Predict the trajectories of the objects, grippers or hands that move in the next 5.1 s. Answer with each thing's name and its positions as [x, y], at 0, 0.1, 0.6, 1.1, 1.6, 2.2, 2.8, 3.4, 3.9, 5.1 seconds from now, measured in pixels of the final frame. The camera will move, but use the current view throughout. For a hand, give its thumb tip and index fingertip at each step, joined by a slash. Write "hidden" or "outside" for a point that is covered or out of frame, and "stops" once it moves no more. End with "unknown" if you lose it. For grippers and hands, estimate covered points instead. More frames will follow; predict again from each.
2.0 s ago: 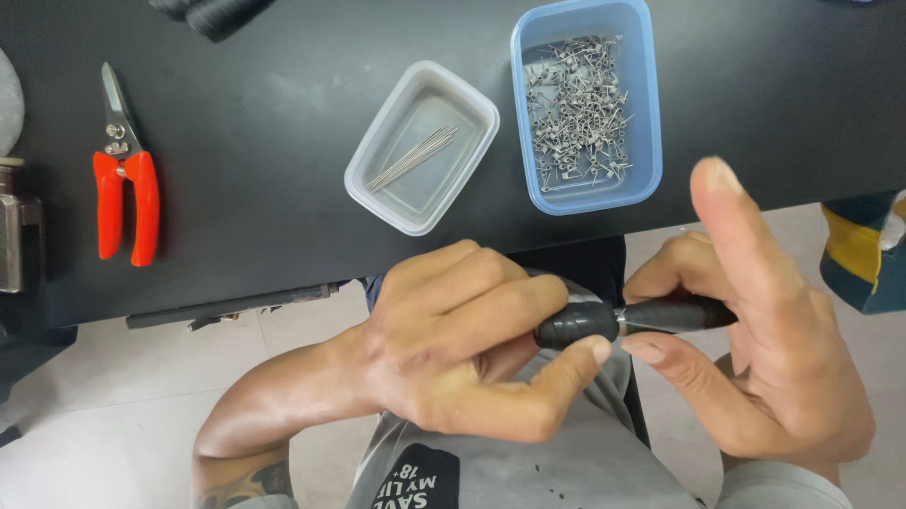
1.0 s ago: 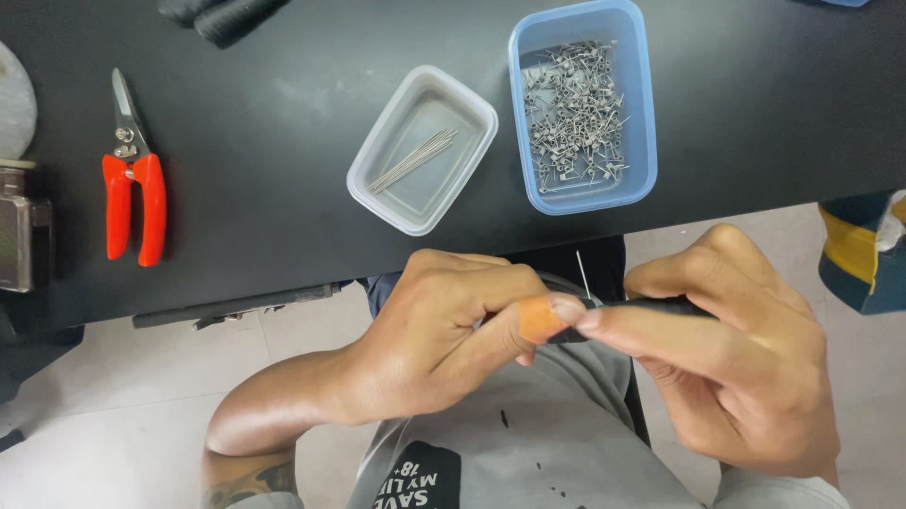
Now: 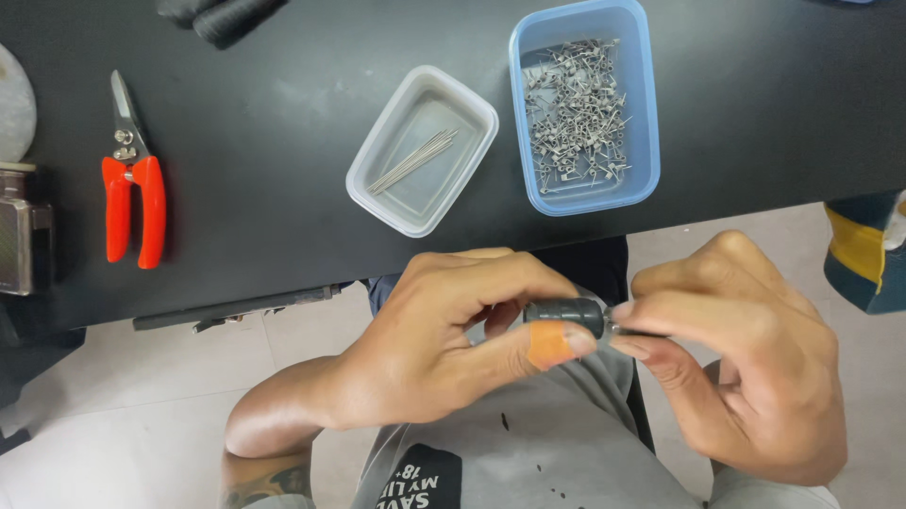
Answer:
black-handled tool with metal pin: [646, 331] [668, 314] [694, 231] [668, 217] [629, 274] [637, 304] [642, 306] [625, 325] [665, 300] [655, 295]
short black cylindrical winding tool: [565, 314] [564, 311] [486, 237] [414, 200] [495, 293] [528, 302] [565, 312] [566, 328] [558, 314] [552, 293]
thin metal wire: [606, 314] [605, 314] [584, 203] hidden hidden hidden hidden hidden hidden hidden
thin metal wire: hidden hidden hidden hidden [580, 276] hidden hidden hidden [592, 277] [595, 295]
left hand: [575, 332]/[570, 341] [575, 351]/[591, 292] [516, 268]/[520, 230] [416, 152]/[402, 195] [561, 289]/[548, 286] [540, 341]/[616, 243] [531, 298]/[576, 324] [542, 302]/[596, 310] [581, 335]/[603, 266] [571, 330]/[585, 271]
right hand: [647, 332]/[620, 318] [627, 335]/[646, 291] [642, 261]/[656, 235] [626, 210]/[650, 196] [601, 286]/[606, 249] [576, 302]/[627, 281] [611, 333]/[588, 224] [632, 327]/[583, 286] [647, 314]/[597, 284] [626, 305]/[633, 264]

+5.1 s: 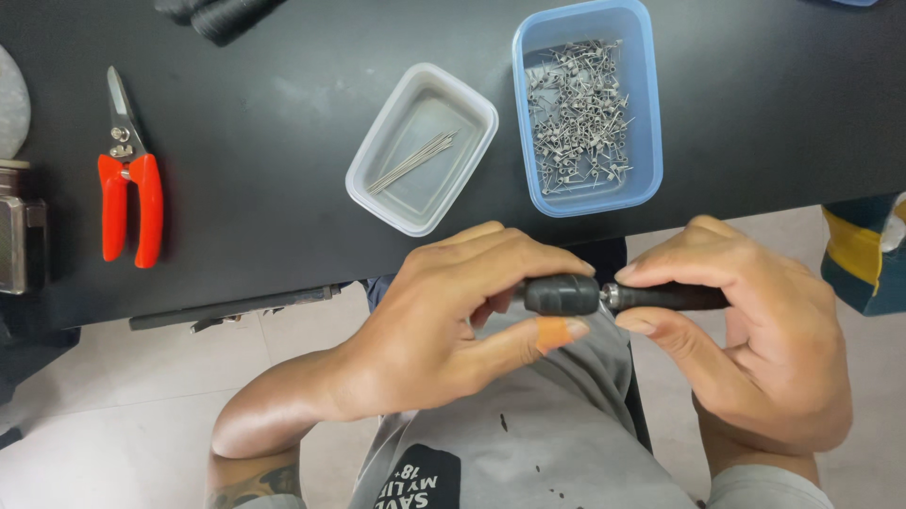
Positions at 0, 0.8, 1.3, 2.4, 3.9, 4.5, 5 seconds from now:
black-handled tool with metal pin: [662, 297] [643, 214] [635, 282] [675, 319] [659, 326] [677, 317] [734, 204]
short black cylindrical winding tool: [561, 294] [446, 244] [492, 296] [601, 328] [583, 337] [571, 319] [419, 174]
thin metal wire: hidden [520, 205] [589, 277] [648, 409] [569, 282] [617, 314] hidden
left hand: [579, 332]/[594, 272] [494, 197]/[484, 203] [562, 300]/[544, 302] [567, 352]/[582, 298] [572, 350]/[594, 302] [587, 350]/[615, 302] [460, 205]/[451, 161]
right hand: [633, 307]/[640, 266] [612, 213]/[630, 185] [611, 298]/[612, 256] [620, 326]/[654, 288] [650, 341]/[613, 263] [640, 339]/[647, 290] [689, 198]/[715, 178]

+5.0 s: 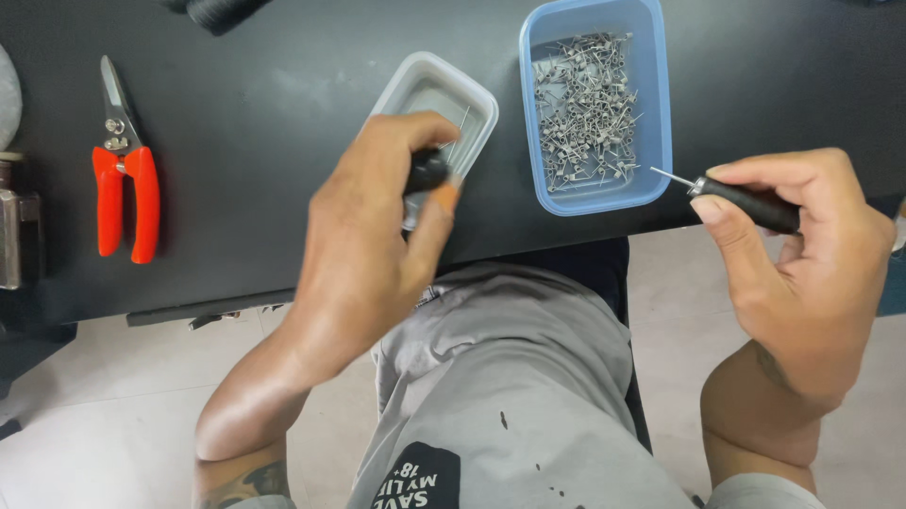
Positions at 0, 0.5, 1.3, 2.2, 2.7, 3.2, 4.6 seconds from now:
black-handled tool with metal pin: [745, 204] [662, 215] [667, 309] [700, 324] [695, 332] [705, 338] [730, 210]
short black cylindrical winding tool: [425, 170] [446, 231] [544, 314] [580, 339] [589, 326] [608, 337] hidden
thin metal wire: [463, 120] [526, 196] [611, 306] [622, 262] [620, 280] [624, 298] hidden
left hand: [466, 202]/[458, 156] [496, 190]/[485, 202] [588, 331]/[587, 311] [612, 380]/[627, 289] [610, 403]/[601, 301] [596, 354]/[590, 349] [424, 168]/[438, 136]
right hand: [699, 197]/[726, 177] [632, 211]/[649, 188] [590, 318]/[653, 281] [670, 349]/[624, 306] [668, 337]/[609, 327] [703, 353]/[621, 349] [690, 199]/[714, 181]

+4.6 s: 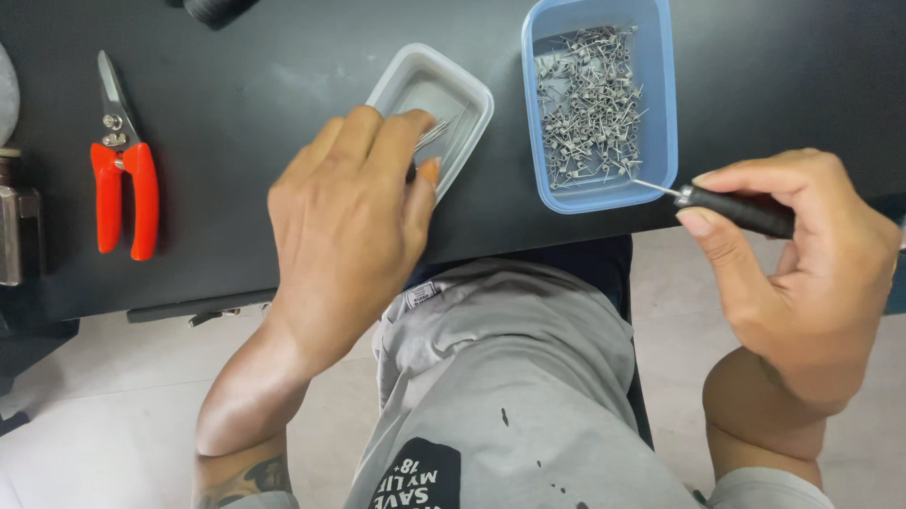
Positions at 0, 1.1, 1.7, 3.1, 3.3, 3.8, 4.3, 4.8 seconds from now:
black-handled tool with metal pin: [736, 209] [660, 302] [688, 320] [659, 348] [658, 322] [713, 332] [691, 327] [715, 217]
short black cylindrical winding tool: hidden [530, 308] [603, 318] [594, 347] [601, 327] [592, 330] [582, 317] [537, 290]
thin metal wire: hidden [607, 297] [638, 254] hidden [627, 292] [627, 309] [628, 324] hidden
left hand: [424, 166]/[438, 133] [581, 319]/[579, 305] [569, 294]/[530, 336] [591, 354]/[625, 331] [592, 341]/[556, 361] [600, 351]/[592, 363] [594, 356]/[614, 292] [393, 139]/[383, 169]
right hand: [695, 198]/[720, 180] [595, 316]/[641, 274] [606, 312]/[650, 297] [665, 355]/[612, 295] [682, 342]/[635, 332] [695, 350]/[621, 333] [655, 346]/[667, 289] [668, 210]/[697, 187]

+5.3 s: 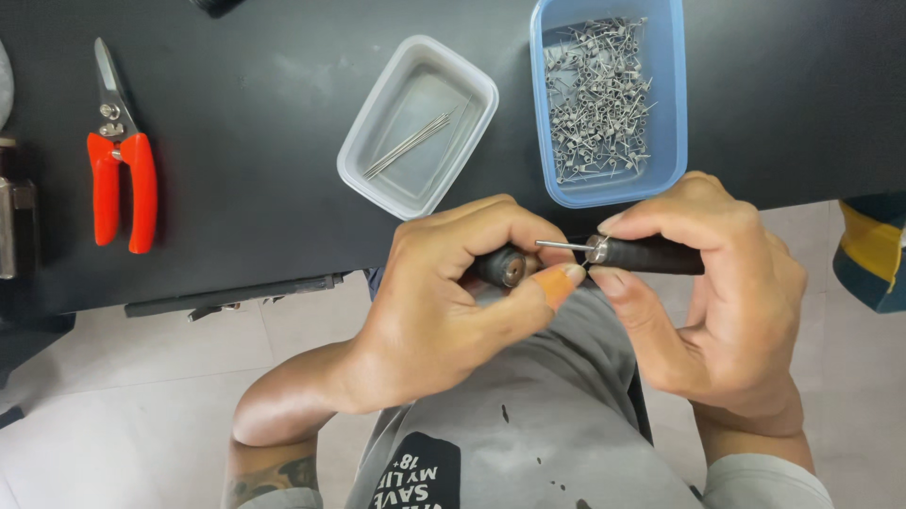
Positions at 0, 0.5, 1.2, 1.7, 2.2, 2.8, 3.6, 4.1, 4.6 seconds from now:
black-handled tool with metal pin: [643, 254] [658, 295] [682, 300] [675, 305] [685, 314] [682, 312] [698, 324] [746, 209] [664, 220]
short black cylindrical winding tool: [503, 266] [524, 303] [598, 304] [582, 307] [598, 321] [587, 317] [595, 335] hidden hidden
thin metal wire: [590, 256] [607, 289] [656, 385] [632, 322] [610, 264] [634, 345] [637, 326] hidden hidden
left hand: [568, 270]/[559, 271] [573, 311]/[568, 303] [586, 336]/[596, 276] [589, 340]/[577, 294] [575, 318]/[548, 345] [596, 359]/[595, 301] [596, 328]/[631, 315] [424, 162]/[439, 123] [395, 134]/[382, 164]
right hand: [610, 266]/[635, 224] [594, 307]/[630, 271] [631, 297]/[657, 236] [636, 322]/[635, 291] [681, 326]/[609, 327] [647, 337]/[641, 282] [672, 344]/[657, 300] [702, 196]/[726, 175] [620, 216]/[640, 196]

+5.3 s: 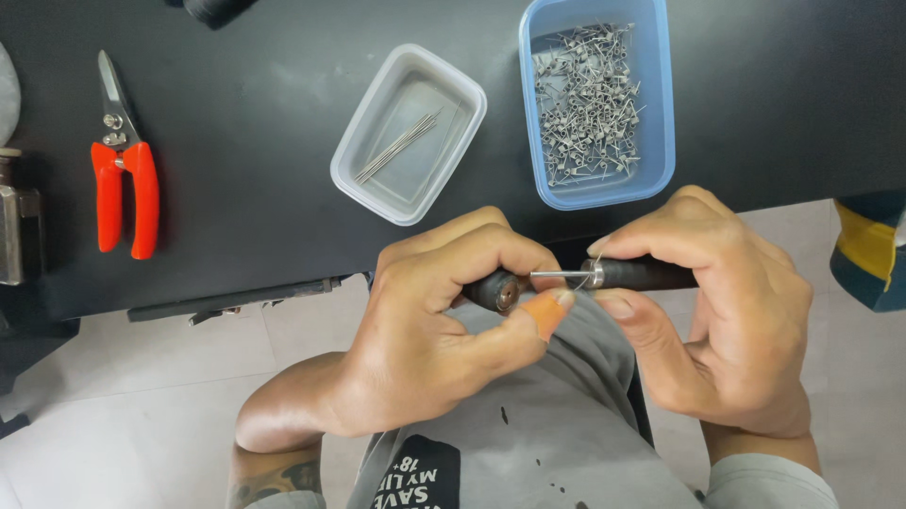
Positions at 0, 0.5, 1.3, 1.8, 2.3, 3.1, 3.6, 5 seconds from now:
black-handled tool with metal pin: [638, 273] [659, 288] [669, 330] [685, 318] [689, 326] [698, 330] [738, 214] [649, 205]
short black cylindrical winding tool: [493, 291] [568, 278] [585, 318] [583, 315] [585, 318] [590, 326] [479, 217] [412, 232]
thin metal wire: [587, 276] [608, 282] [633, 263] [610, 295] [631, 322] [637, 330] [627, 177] hidden
left hand: [559, 289]/[549, 290] [586, 318]/[635, 213] [596, 342]/[556, 340] [581, 333]/[565, 337] [592, 357]/[591, 307] [606, 357]/[632, 310] [521, 252]/[521, 204] [455, 176]/[457, 188]
right hand: [609, 287]/[619, 244] [592, 288]/[639, 261] [665, 337]/[625, 328] [646, 339]/[633, 307] [656, 340]/[652, 318] [655, 345]/[669, 294] [674, 239]/[692, 214] [606, 212]/[649, 170]

